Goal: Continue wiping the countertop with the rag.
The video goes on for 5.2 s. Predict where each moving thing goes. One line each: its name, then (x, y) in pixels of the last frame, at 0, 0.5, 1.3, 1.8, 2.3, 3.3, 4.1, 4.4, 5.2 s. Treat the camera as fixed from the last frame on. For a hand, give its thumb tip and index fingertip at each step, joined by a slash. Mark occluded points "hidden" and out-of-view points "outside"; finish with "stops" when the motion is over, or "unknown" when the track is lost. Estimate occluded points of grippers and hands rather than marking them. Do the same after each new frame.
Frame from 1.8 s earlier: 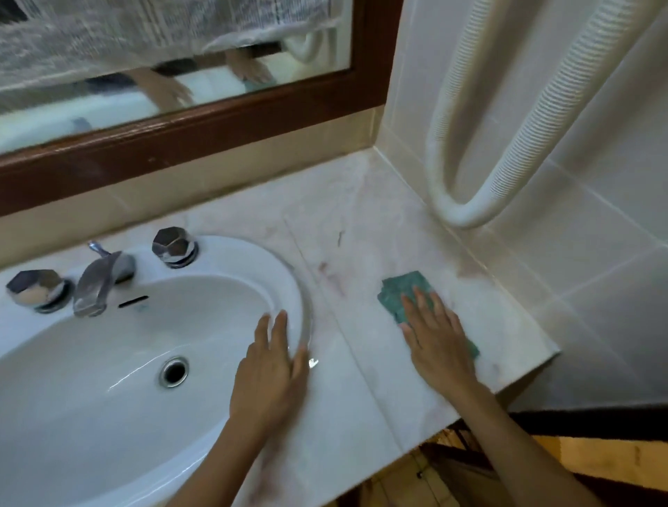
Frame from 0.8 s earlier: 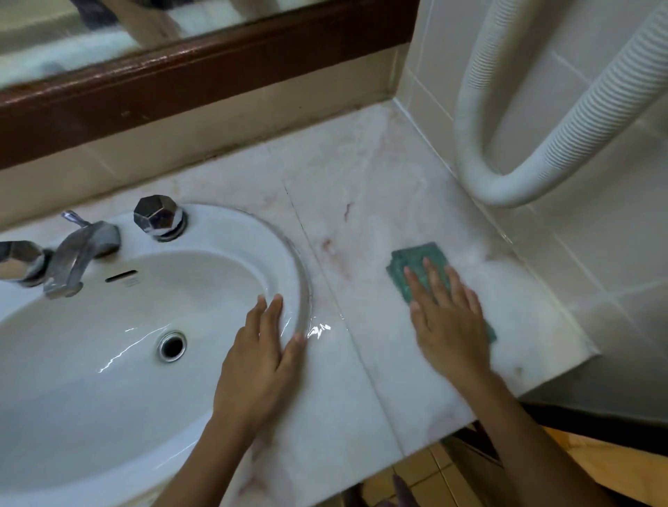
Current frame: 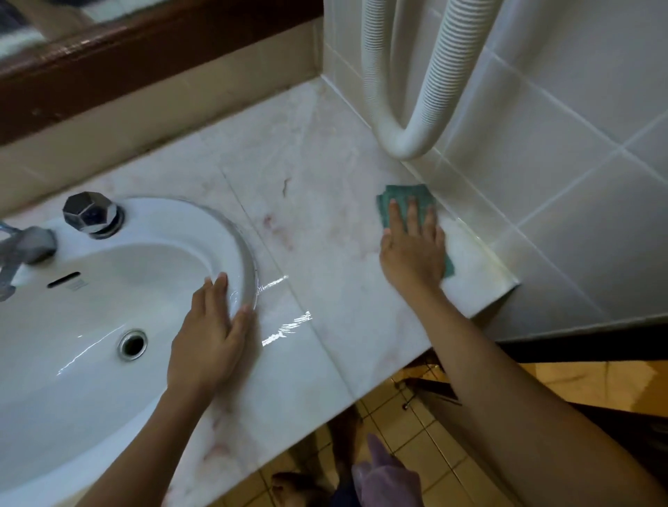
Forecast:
green rag: (412, 220) (487, 288) (359, 255) (286, 265) (210, 419) outside outside outside outside
left hand: (244, 304)/(220, 274) (244, 306)/(220, 275) (211, 320)/(215, 308) outside/(91, 479) outside outside outside outside outside
right hand: (388, 233)/(396, 204) (459, 308)/(476, 277) (338, 273)/(344, 242) (270, 282)/(274, 250) (184, 444)/(213, 396) outside outside outside outside

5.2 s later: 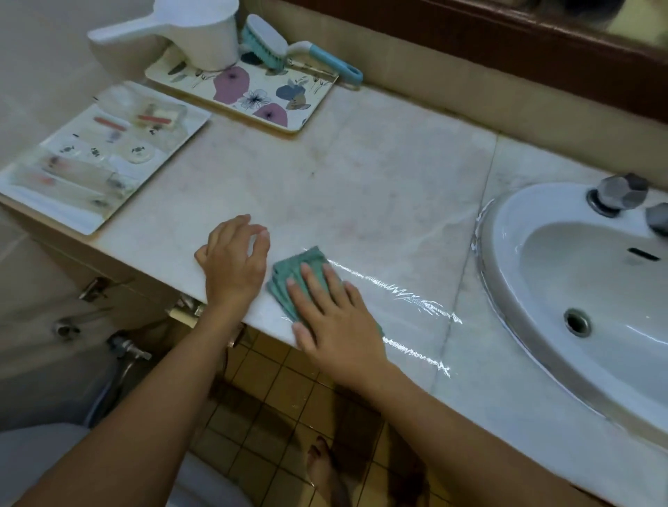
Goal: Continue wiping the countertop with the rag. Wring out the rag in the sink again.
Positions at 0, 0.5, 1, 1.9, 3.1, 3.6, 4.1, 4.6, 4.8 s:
green rag: (309, 286) (525, 390) outside outside outside outside outside outside outside
left hand: (262, 233)/(265, 229) (380, 288)/(374, 271) outside outside outside outside outside outside outside
right hand: (297, 320)/(295, 278) (528, 433)/(510, 382) outside outside outside outside outside outside outside

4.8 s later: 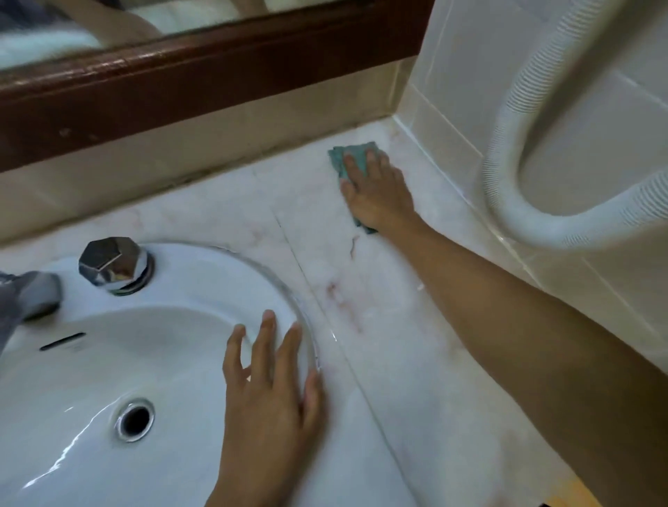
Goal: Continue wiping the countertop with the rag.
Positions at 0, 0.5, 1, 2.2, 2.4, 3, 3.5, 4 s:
green rag: (357, 172) (369, 344) (357, 337) (371, 430) outside outside outside outside
left hand: (311, 371)/(291, 334) (310, 378)/(291, 330) (311, 376)/(291, 329) outside outside outside outside outside
right hand: (347, 181)/(352, 155) (371, 376)/(358, 332) (347, 369)/(358, 322) (343, 460)/(371, 400) outside outside outside outside

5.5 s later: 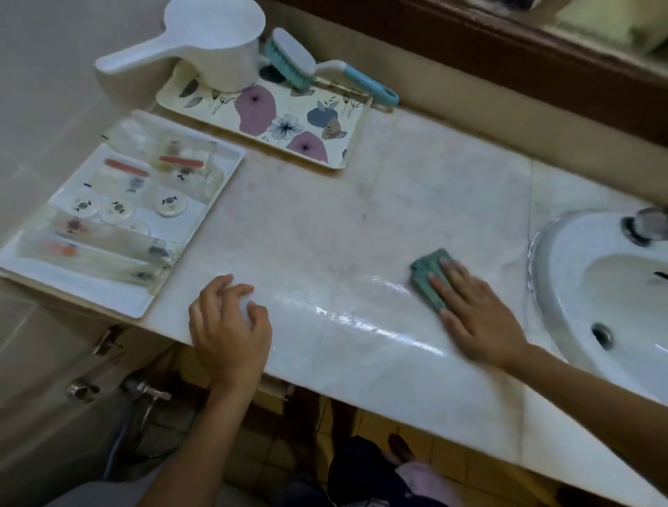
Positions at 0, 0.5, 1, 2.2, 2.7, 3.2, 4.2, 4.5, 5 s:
green rag: (436, 280) (506, 356) (476, 272) outside outside outside outside (554, 369) (514, 207)
left hand: (251, 308)/(250, 291) (360, 286)/(367, 275) (398, 307)/(406, 291) outside outside outside (566, 404)/(569, 378) (423, 336)/(429, 314) (368, 302)/(357, 279)
right hand: (442, 307)/(433, 271) (498, 385)/(512, 345) (467, 293)/(478, 263) outside outside outside (657, 455)/outside (509, 357)/(550, 342) (484, 207)/(503, 194)

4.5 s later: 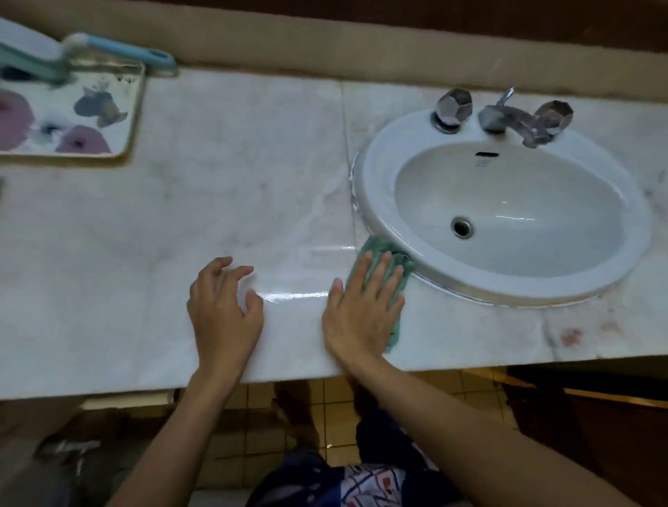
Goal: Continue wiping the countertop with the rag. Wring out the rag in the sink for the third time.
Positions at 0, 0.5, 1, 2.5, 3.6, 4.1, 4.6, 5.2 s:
green rag: (381, 277) (323, 135) (243, 175) (69, 204) (537, 318) outside (646, 161) (597, 159)
left hand: (251, 293)/(251, 270) (182, 283)/(173, 262) (82, 340)/(75, 322) (45, 383)/(28, 353) (483, 334)/(521, 284) (644, 233)/outside (620, 141)/(617, 133) (593, 174)/(582, 170)
right hand: (339, 281)/(374, 253) (293, 146)/(313, 126) (258, 201)/(236, 178) (52, 237)/(40, 205) (538, 298)/(515, 283) outside (650, 190)/outside (607, 164)/(593, 143)

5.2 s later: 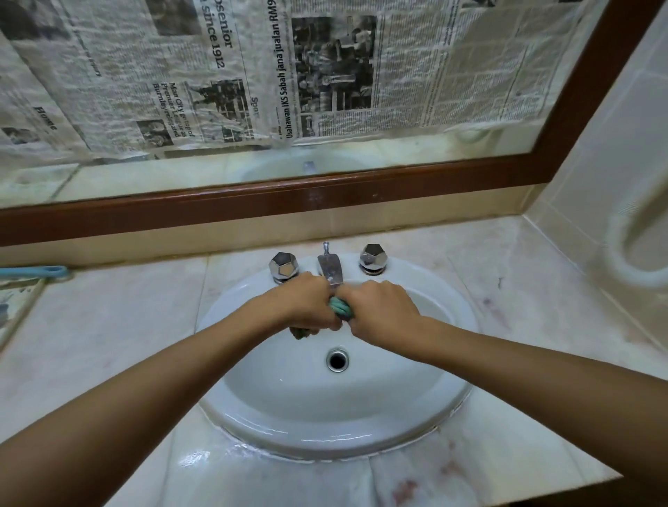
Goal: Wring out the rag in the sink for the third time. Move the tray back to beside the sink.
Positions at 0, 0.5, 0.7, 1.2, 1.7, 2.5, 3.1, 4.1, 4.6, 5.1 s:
green rag: (339, 307) (368, 297) (355, 286) (340, 297) (350, 296) (347, 296) (345, 312) (329, 383) (294, 420) outside
left hand: (335, 322)/(327, 320) (334, 270)/(329, 271) (337, 276)/(335, 264) (339, 327)/(324, 314) (352, 323)/(345, 309) (353, 324)/(337, 315) (347, 331)/(333, 328) (310, 391)/(304, 376) (281, 420)/(292, 407) outside
right hand: (349, 310)/(339, 293) (342, 323)/(363, 313) (355, 328)/(377, 303) (348, 297)/(336, 265) (350, 293)/(346, 265) (340, 286)/(336, 267) (359, 311)/(349, 288) (334, 378)/(329, 396) (311, 407)/(296, 416) outside/(176, 493)

